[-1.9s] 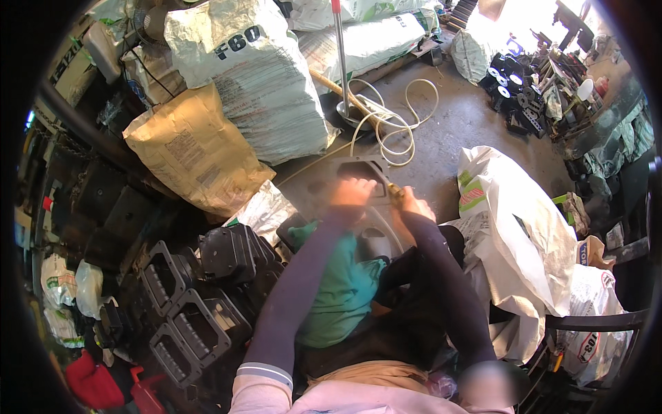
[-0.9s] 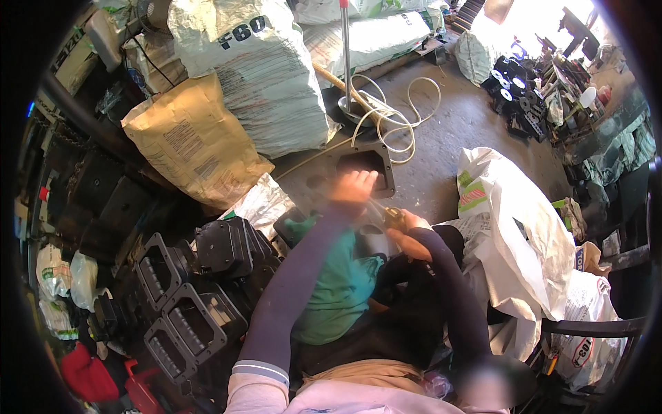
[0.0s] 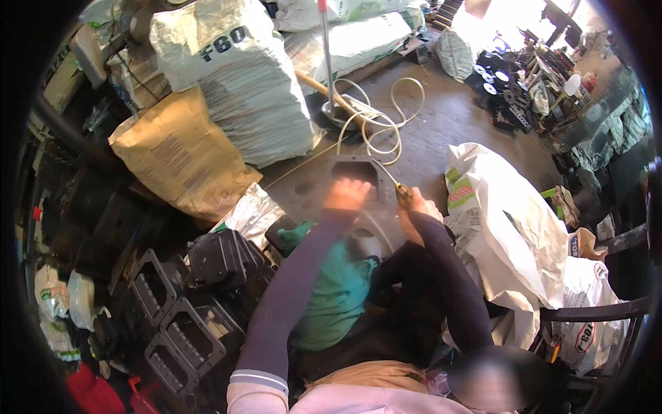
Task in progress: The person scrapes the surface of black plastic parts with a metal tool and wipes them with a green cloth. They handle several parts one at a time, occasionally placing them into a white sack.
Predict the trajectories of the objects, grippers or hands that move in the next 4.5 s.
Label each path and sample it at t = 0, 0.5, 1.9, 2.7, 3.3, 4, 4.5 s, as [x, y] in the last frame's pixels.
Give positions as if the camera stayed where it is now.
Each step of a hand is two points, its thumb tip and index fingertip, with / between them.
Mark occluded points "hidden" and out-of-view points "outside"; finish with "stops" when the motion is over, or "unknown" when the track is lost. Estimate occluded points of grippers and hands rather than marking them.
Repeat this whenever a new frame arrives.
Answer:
black plastic recessed handle housing: [356, 180] [338, 177] [342, 175] [347, 185] [314, 184] [298, 226] [319, 236]
brass air-gun tool with metal nozzle and hose: [402, 194] [399, 214] [411, 220] [393, 203] [396, 269] [380, 290] [380, 290]
green cloth: [333, 290] [333, 290] [333, 290] [333, 290] [333, 290] [337, 286] [348, 238]
left hand: [350, 206]/[364, 188] [345, 203]/[350, 174] [347, 202]/[355, 176] [358, 212]/[352, 180] [278, 165]/[308, 153] [248, 213]/[288, 196] [295, 233]/[320, 219]
right hand: [397, 210]/[406, 200] [389, 234]/[400, 223] [409, 233]/[418, 225] [392, 220]/[403, 207] [389, 281]/[400, 265] [383, 245]/[375, 243] [333, 253]/[324, 225]

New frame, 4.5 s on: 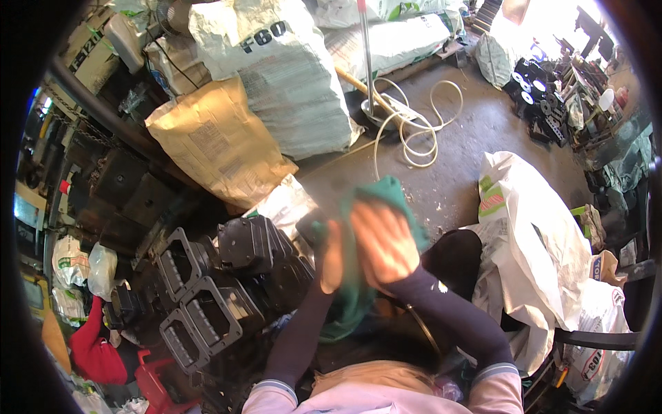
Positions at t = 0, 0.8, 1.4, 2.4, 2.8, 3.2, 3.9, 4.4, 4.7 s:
black plastic recessed handle housing: [350, 230] [353, 247] [347, 239] [350, 269] [336, 270] [334, 282] [347, 236] [357, 231] [350, 235]
green cloth: [378, 233] [362, 258] [384, 247] [363, 242] [367, 268] [371, 241] [391, 261] [364, 271] [372, 263]
left hand: [326, 224]/[352, 213] [387, 328]/[388, 260] [327, 285]/[347, 231] [332, 298]/[354, 256] [280, 275]/[326, 253] [287, 250]/[328, 241] [301, 242]/[325, 218] [312, 226]/[344, 216] [296, 231]/[328, 219]
right hand: [361, 247]/[355, 219] [380, 245]/[371, 232] [364, 295]/[383, 260] [359, 275]/[355, 263] [383, 253]/[378, 254] [354, 268]/[345, 246] [371, 279]/[389, 255] [351, 274]/[349, 246] [358, 295]/[354, 276]

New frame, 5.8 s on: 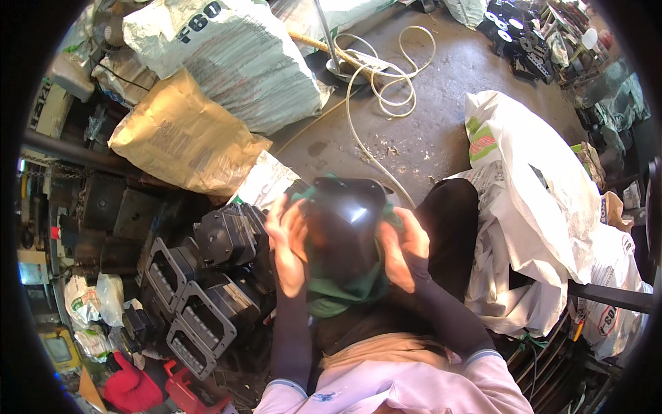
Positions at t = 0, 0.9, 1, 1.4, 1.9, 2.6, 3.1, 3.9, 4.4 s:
black plastic recessed handle housing: [344, 228] [305, 230] [304, 229] [328, 246] [324, 242] [319, 237] [324, 258] [319, 261] [329, 237]
green cloth: [352, 285] [371, 246] [364, 238] [345, 229] [323, 219] [365, 231] [353, 212] [377, 226] [351, 250]
left hand: [286, 231]/[287, 201] [259, 233]/[276, 214] [259, 230]/[278, 210] [287, 235]/[312, 219] [294, 233]/[319, 220] [272, 256]/[298, 230] [261, 268]/[301, 226] [280, 267]/[296, 245] [324, 267]/[295, 213]
right hand: [376, 228]/[381, 210] [402, 256]/[396, 220] [365, 275]/[357, 241] [339, 221]/[334, 180] [303, 318]/[276, 289] [368, 252]/[365, 231] [367, 240]/[364, 225] [400, 218]/[391, 197] [351, 234]/[332, 221]

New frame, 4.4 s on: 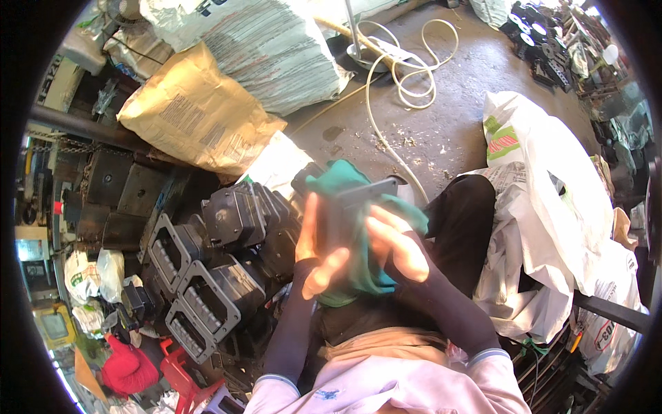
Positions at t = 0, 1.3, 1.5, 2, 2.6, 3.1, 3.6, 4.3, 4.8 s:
black plastic recessed handle housing: [346, 223] [347, 215] [308, 191] [324, 174] [305, 132] [325, 130] [362, 132] [377, 142] [373, 137]
brass air-gun tool with metal nozzle and hose: hidden hidden hidden hidden [486, 238] [566, 272] [412, 138] [414, 141] [409, 161]
green cloth: [367, 238] [389, 221] [379, 241] [359, 253] [388, 224] [360, 246] stops
left hand: [339, 254]/[312, 196] [327, 235]/[313, 188] [278, 217]/[288, 192] [282, 181]/[301, 168] [274, 143]/[288, 131] [300, 138]/[314, 128] [338, 127]/[339, 117] [364, 136]/[351, 107] [374, 143]/[361, 113]
right hand: [372, 221]/[351, 206] [379, 270]/[376, 240] [424, 244]/[427, 222] [405, 257]/[407, 239] [491, 261]/[497, 243] [543, 304]/[543, 259] [413, 142]/[410, 147] [417, 147]/[419, 158] [407, 176]/[420, 171]

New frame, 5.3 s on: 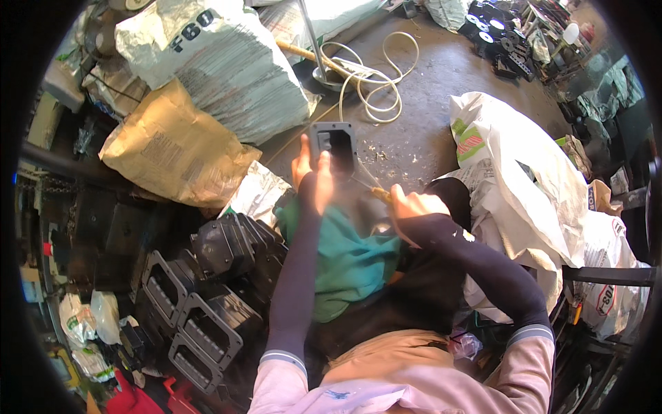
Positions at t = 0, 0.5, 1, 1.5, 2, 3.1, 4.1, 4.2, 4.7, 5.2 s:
black plastic recessed handle housing: [333, 153] [333, 152] [347, 156] [331, 145] [329, 145] [341, 160] [333, 149] [334, 145] [333, 142] [339, 144]
brass air-gun tool with metal nozzle and hose: [384, 196] [398, 169] [381, 165] [404, 191] [401, 208] [392, 188] [400, 189] [382, 181] [409, 172] [363, 193]
left hand: [325, 155]/[303, 137] [312, 149]/[315, 142] [323, 148]/[330, 144] [318, 151]/[294, 133] [313, 156]/[292, 136] [304, 159]/[319, 149] [324, 156]/[296, 143] [323, 150]/[298, 139] [326, 151]/[297, 139] [329, 156]/[303, 141]
right hand: [393, 202]/[402, 192] [396, 191]/[407, 179] [383, 170]/[381, 182] [401, 207]/[406, 201] [402, 220]/[411, 209] [392, 206]/[386, 197] [399, 208]/[413, 200] [388, 195]/[400, 188] [401, 195]/[415, 186] [369, 201]/[384, 187]

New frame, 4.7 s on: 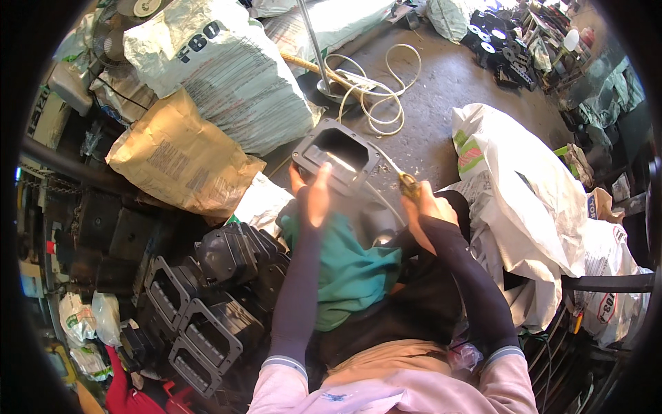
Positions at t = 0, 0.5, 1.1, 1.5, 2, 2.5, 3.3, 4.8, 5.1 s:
black plastic recessed handle housing: [335, 155] [341, 158] [321, 154] [325, 153] [320, 153] [332, 148] [353, 167] [241, 409] [252, 405]
brass air-gun tool with metal nozzle and hose: [409, 185] [363, 205] [387, 215] [384, 194] [396, 189] [399, 217] [409, 204] hidden [402, 262]
left hand: [328, 164]/[300, 152] [330, 169]/[306, 154] [311, 170]/[286, 160] [314, 171]/[294, 158] [310, 168]/[291, 161] [333, 173]/[297, 148] [348, 190]/[356, 184] outside/[244, 413] outside
right hand: [400, 208]/[414, 199] [369, 214]/[383, 200] [388, 236]/[400, 221] [386, 213]/[399, 201] [391, 207]/[406, 198] [404, 231]/[417, 217] [418, 216]/[430, 203] [400, 233]/[402, 228] [390, 252]/[388, 248]

